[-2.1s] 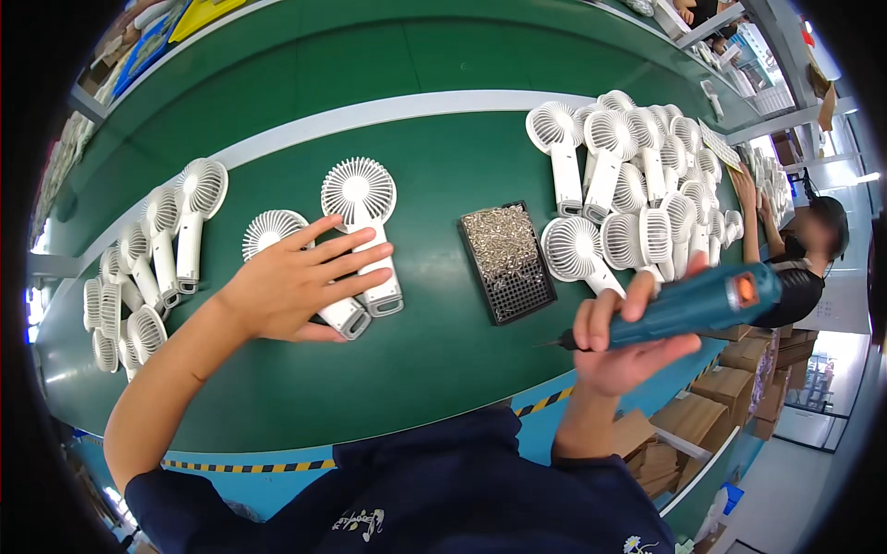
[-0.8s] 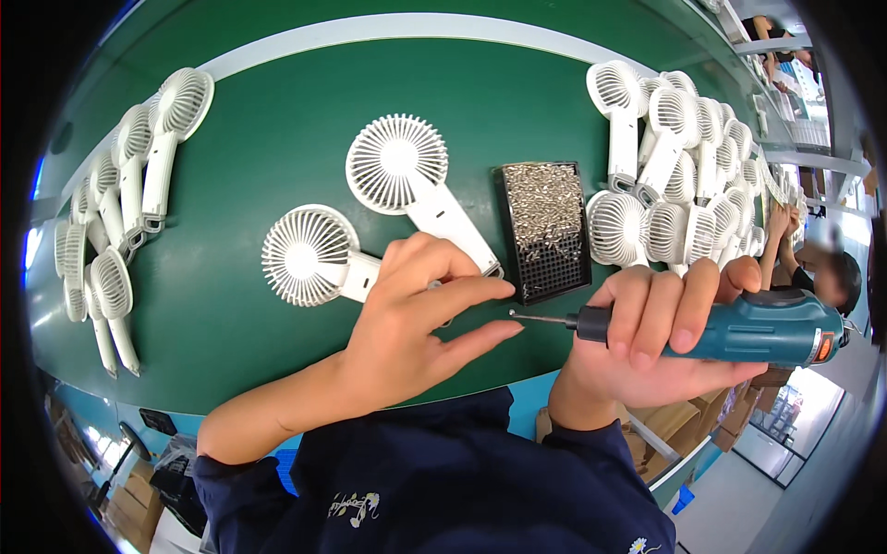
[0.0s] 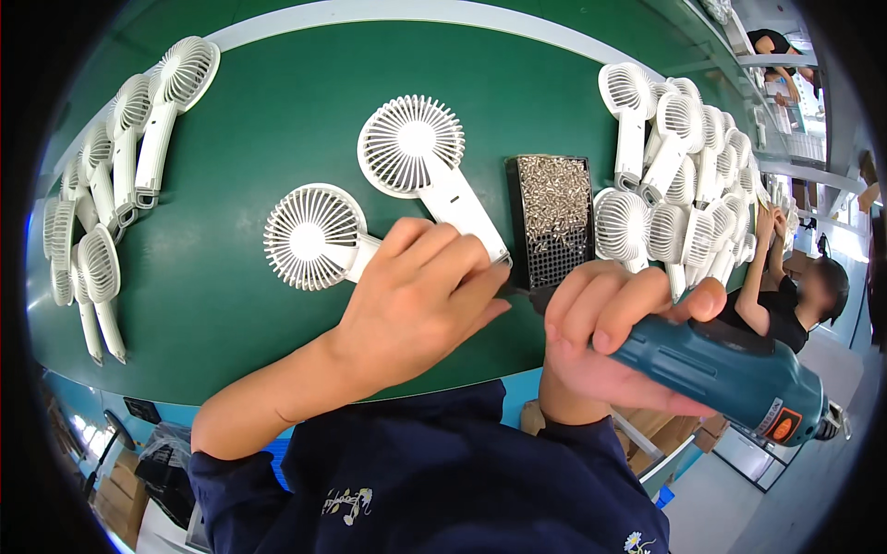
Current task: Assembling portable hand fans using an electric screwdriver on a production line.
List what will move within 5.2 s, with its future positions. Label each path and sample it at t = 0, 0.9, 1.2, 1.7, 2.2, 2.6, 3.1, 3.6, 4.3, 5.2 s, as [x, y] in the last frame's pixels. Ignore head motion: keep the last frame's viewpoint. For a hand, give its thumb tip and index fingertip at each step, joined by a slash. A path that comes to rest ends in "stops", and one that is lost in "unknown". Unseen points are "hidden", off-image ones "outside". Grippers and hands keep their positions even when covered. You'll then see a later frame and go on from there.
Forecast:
teal electric screwdriver: [690, 360] [686, 281] [681, 302] [682, 314] [703, 333] [698, 326] [700, 346] [686, 367] [656, 344] [713, 308]
left hand: [482, 306]/[499, 271] [468, 285]/[487, 243] [468, 285]/[486, 243] [469, 284]/[487, 241] [461, 285]/[487, 242] [463, 284]/[487, 242] [493, 337]/[494, 324] [483, 325]/[507, 283] [456, 296]/[477, 241] [433, 328]/[451, 228]
right hand: [718, 418]/[712, 302] [723, 353]/[697, 205] [708, 381]/[691, 220] [700, 391]/[694, 232] [723, 387]/[721, 278] [719, 381]/[713, 271] [745, 385]/[739, 284] [722, 426]/[726, 293] [685, 415]/[666, 273] [726, 367]/[737, 257]

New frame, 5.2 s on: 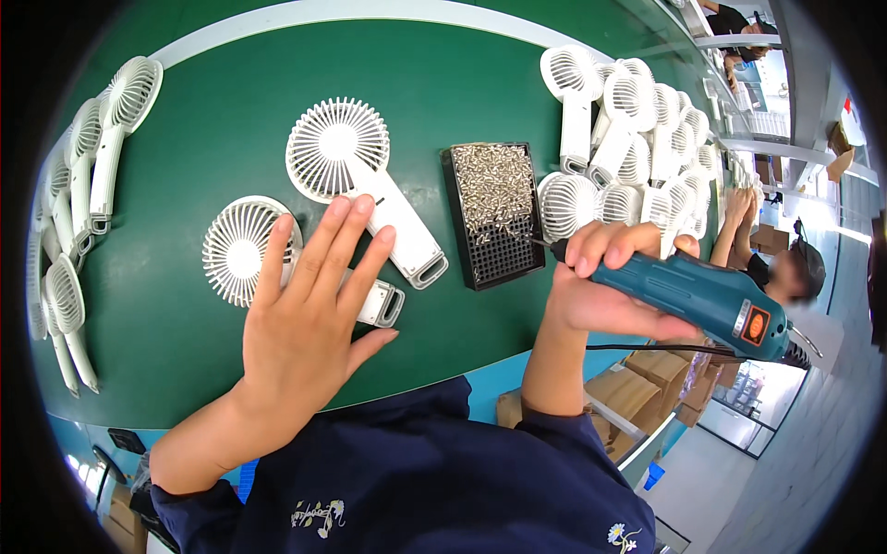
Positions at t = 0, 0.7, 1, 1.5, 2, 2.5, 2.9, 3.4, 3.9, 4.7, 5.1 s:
teal electric screwdriver: [674, 288] [669, 336] [654, 342] [627, 382] [606, 352] [589, 354] [679, 319] [678, 273] [655, 342] [656, 360] [630, 395]
white handheld fan: [294, 269] [294, 269] [294, 269] [294, 269] [309, 267] [310, 266] [308, 268] [315, 266] stops
left hand: [380, 332]/[385, 228] [456, 345]/[462, 304] [440, 354]/[435, 339] [414, 340]/[416, 307] [394, 321]/[399, 279] [395, 320]/[397, 277] [393, 320]/[398, 274] [396, 310]/[401, 268] [435, 348]/[437, 325] [430, 353]/[427, 340] [415, 347]/[424, 319]
right hand: [693, 348]/[696, 233] [723, 369]/[706, 273] [703, 367]/[667, 274] [674, 431]/[659, 315] [655, 415]/[619, 276] [627, 425]/[578, 288] [705, 383]/[720, 265] [693, 331]/[689, 217] [712, 379]/[687, 266] [706, 391]/[676, 287] [670, 438]/[639, 341]

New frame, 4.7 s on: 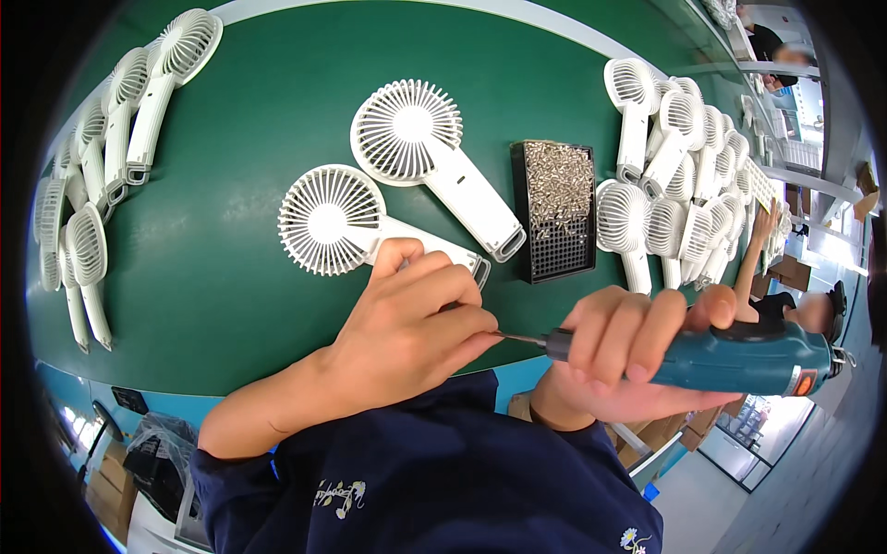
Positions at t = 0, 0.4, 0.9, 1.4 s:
teal electric screwdriver: [704, 360] [684, 388] [644, 383] [611, 417]
left hand: [483, 340]/[484, 327] [468, 333]/[484, 305] [436, 295]/[456, 264] [439, 294]/[458, 263]
right hand: [741, 394]/[730, 294] [710, 433]/[702, 337] [672, 430]/[658, 320] [627, 453]/[612, 354]

